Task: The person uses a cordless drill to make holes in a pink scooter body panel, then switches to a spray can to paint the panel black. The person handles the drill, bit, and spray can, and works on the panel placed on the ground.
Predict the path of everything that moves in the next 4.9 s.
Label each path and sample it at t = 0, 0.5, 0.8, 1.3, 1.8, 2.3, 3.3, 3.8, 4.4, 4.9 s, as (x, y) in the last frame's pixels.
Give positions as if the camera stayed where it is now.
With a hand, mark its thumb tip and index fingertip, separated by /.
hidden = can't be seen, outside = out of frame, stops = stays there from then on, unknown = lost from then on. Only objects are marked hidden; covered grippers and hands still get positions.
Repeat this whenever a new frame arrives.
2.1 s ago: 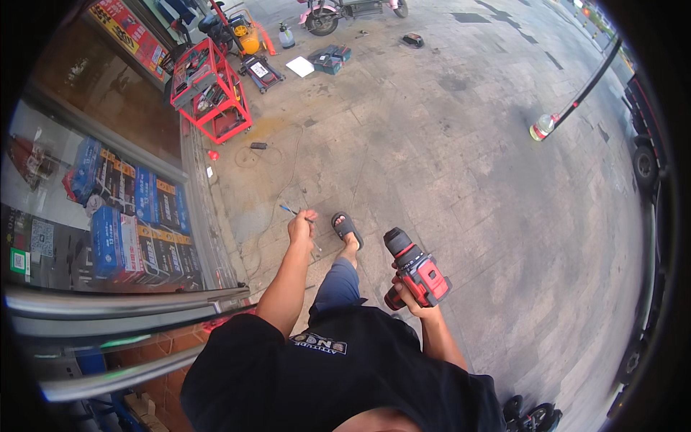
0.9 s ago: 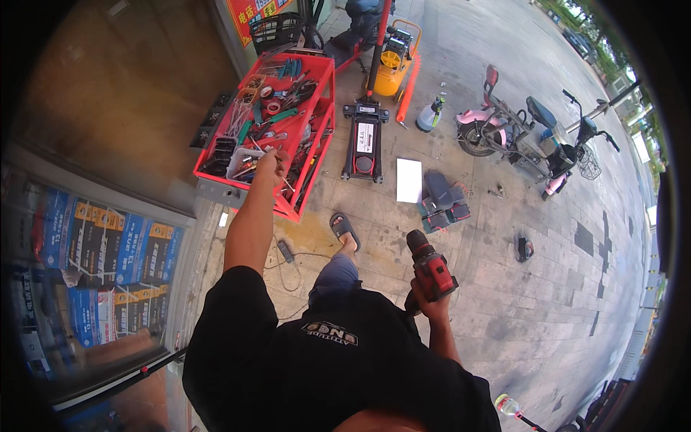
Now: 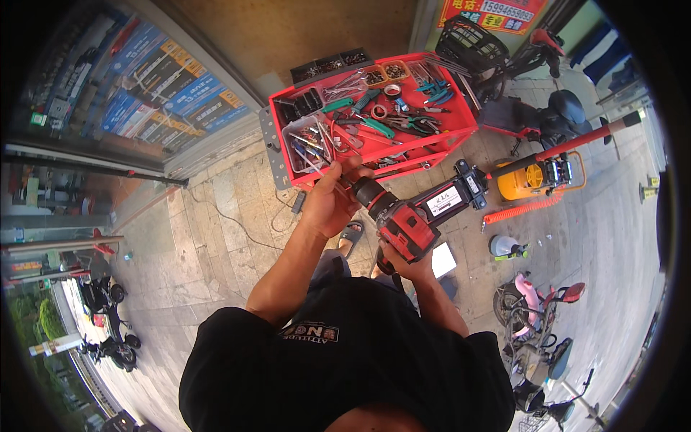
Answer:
red and black cordless drill: (399, 224) (388, 235) (338, 275) (221, 373) (165, 376) (141, 369) (130, 372) (131, 384) (138, 383) (136, 388)
long screwdriver bit with blue band: (310, 178) (292, 222) (240, 280) (164, 385) (140, 384) (122, 386) (132, 385) (135, 394) hidden hidden
white zip tie: (320, 171) (295, 241) (259, 298) (182, 400) (145, 395) (146, 401) (147, 404) stops
left hand: (334, 161)/(357, 161) (313, 222)/(336, 204) (268, 278)/(291, 254) (201, 385)/(184, 364) (151, 373)/(150, 369) (122, 370)/(124, 370) (150, 397)/(153, 399) (198, 409)/(201, 409) (155, 410)/(157, 410) (151, 410)/(153, 411)
right hand: (387, 240)/(387, 229) (378, 267)/(369, 245) (340, 297)/(319, 277) (228, 379)/(206, 356) (183, 389)/(175, 388) (151, 379)/(146, 375) (137, 378)/(135, 377) (134, 386)/(133, 385) (139, 383)/(137, 380) (136, 391)/(136, 386)

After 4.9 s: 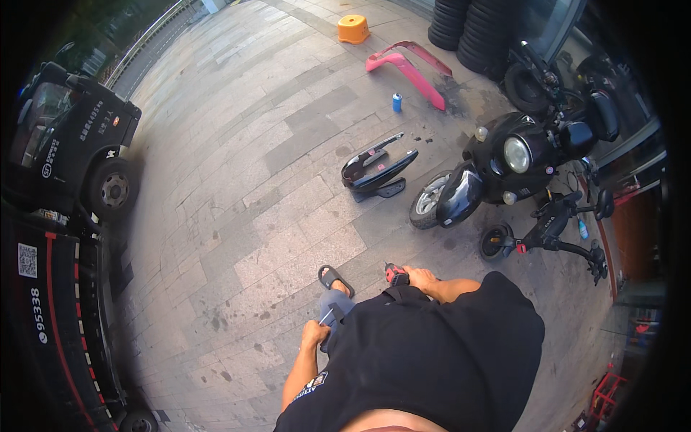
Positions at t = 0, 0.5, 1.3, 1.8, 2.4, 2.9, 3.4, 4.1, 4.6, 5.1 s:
red and black cordless drill: (396, 275) (333, 177) (315, 105) (372, 90) (385, 96) (382, 86) stops
long screwdriver bit with blue band: hidden hidden (341, 104) (391, 89) (397, 80) (394, 71) stops
white zip tie: (325, 318) (256, 242) (267, 75) (372, 71) (374, 93) (376, 110) stops
left hand: (327, 329)/(321, 330) (257, 235)/(255, 239) (269, 64)/(266, 64) (372, 65)/(371, 66) (399, 43)/(408, 49) (395, 52)/(405, 61) (395, 56)/(406, 62) (396, 53)/(406, 58) stops
right hand: (400, 288)/(402, 272) (336, 187)/(342, 172) (312, 106)/(326, 109) (364, 87)/(374, 88) (378, 91)/(385, 91) (375, 80)/(380, 82) stops

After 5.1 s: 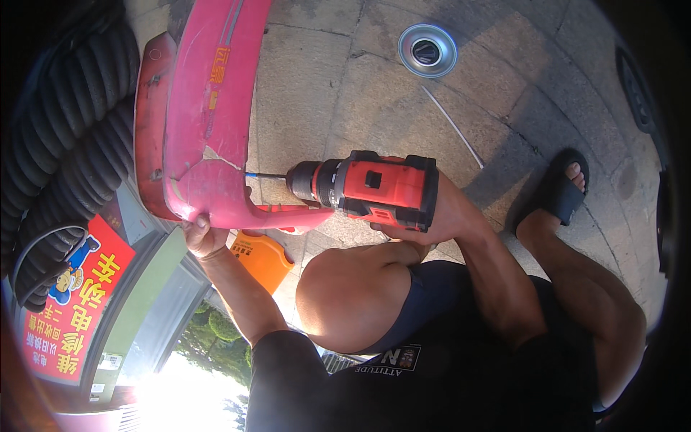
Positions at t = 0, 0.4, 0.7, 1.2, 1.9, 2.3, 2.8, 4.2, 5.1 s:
red and black cordless drill: (374, 189) (372, 187) (381, 198) (393, 187) (367, 192) stops
long screwdriver bit with blue band: (266, 176) (266, 175) (273, 172) (284, 170) (269, 178) stops
pink scooter body panel: (211, 124) (208, 124) (213, 119) (208, 120) (200, 120) stops
left hand: (197, 222)/(192, 181) (198, 221)/(198, 182) (214, 219)/(202, 176) (209, 216)/(200, 174) (201, 216)/(191, 172) (198, 215)/(188, 173) (200, 213)/(188, 172) (209, 214)/(192, 171) (209, 215)/(192, 170)
right hand: (375, 230)/(360, 184) (373, 229)/(360, 179) (374, 239)/(371, 197) (383, 228)/(376, 196) (360, 228)/(352, 203) stops

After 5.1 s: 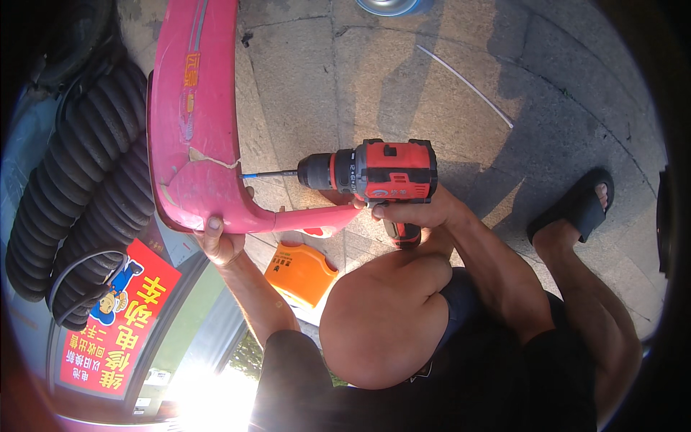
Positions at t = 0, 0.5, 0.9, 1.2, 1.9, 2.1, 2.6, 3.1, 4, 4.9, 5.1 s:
red and black cordless drill: (380, 173) (379, 171) (381, 172) (379, 172) (399, 166) (431, 141) (519, 425) hidden hidden hidden hidden
long screwdriver bit with blue band: (270, 174) (268, 173) (269, 174) (269, 174) (288, 158) (324, 124) (387, 308) hidden hidden hidden hidden
left hand: (215, 221)/(198, 180) (212, 221)/(197, 181) (214, 220)/(199, 181) (213, 221)/(200, 180) (216, 220)/(198, 186) (192, 237)/(184, 213) outside/(539, 391) unknown
right hand: (380, 217)/(361, 191) (380, 217)/(361, 191) (380, 218)/(363, 194) (378, 216)/(361, 193) (395, 209)/(381, 184) (426, 183)/(413, 158) (466, 426)/(517, 389) unknown

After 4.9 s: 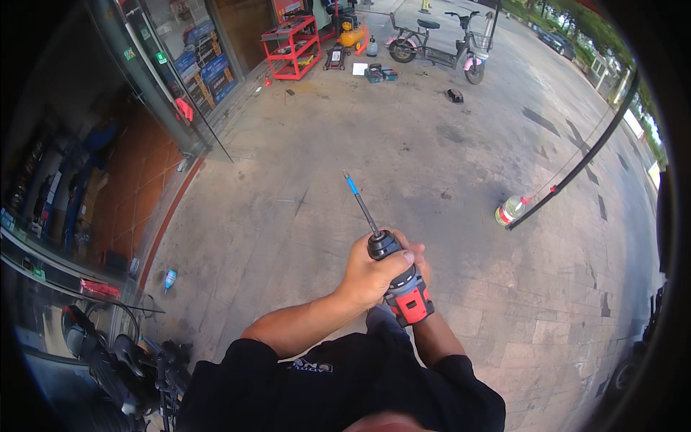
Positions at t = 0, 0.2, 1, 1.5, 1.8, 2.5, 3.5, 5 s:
red and black cordless drill: (404, 287) (381, 144) (343, 56) (339, 33) (332, 26) (329, 16) (304, 12) (289, 15)
long screwdriver bit with blue band: (362, 204) (342, 102) (304, 30) (291, 38) hidden hidden hidden hidden
left hand: (412, 265)/(407, 256) (379, 107)/(375, 105) (306, 32)/(311, 33) (293, 38)/(296, 40) (299, 33)/(298, 38) (295, 43)/(295, 44) (293, 7)/(292, 6) (283, 3)/(282, 2)
right hand: (384, 270)/(389, 249) (374, 138)/(367, 130) (340, 53)/(343, 53) (336, 37)/(339, 30) (328, 27)/(332, 27) (327, 17)/(327, 16) (309, 11)/(303, 14) (288, 25)/(294, 26)

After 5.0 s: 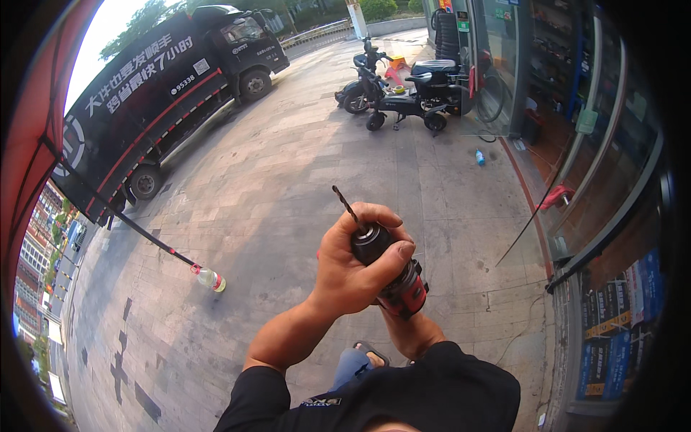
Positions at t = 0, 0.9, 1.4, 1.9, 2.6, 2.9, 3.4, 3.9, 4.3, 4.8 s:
red and black cordless drill: (396, 275) (304, 114) (295, 94) (280, 88) (289, 65) (289, 61) (294, 51) (303, 43) (304, 41) (317, 37)
short twist drill bit: (348, 207) (284, 87) (279, 75) (269, 71) (281, 55) (282, 52) (289, 45) (299, 38) (302, 35) (315, 31)
left hand: (406, 249)/(394, 222) (302, 88)/(301, 91) (290, 76)/(291, 78) (276, 71)/(277, 73) (286, 55)/(287, 56) (286, 53)/(287, 53) (294, 45)/(294, 45) (302, 38)/(302, 38) (304, 35)/(304, 35) (316, 31)/(316, 31)
right hand: (391, 255)/(369, 243) (312, 114)/(300, 113) (300, 96)/(290, 96) (287, 88)/(279, 90) (291, 67)/(289, 68) (291, 61)/(290, 62) (298, 50)/(297, 51) (305, 44)/(304, 45) (308, 42)/(307, 42) (322, 39)/(321, 39)

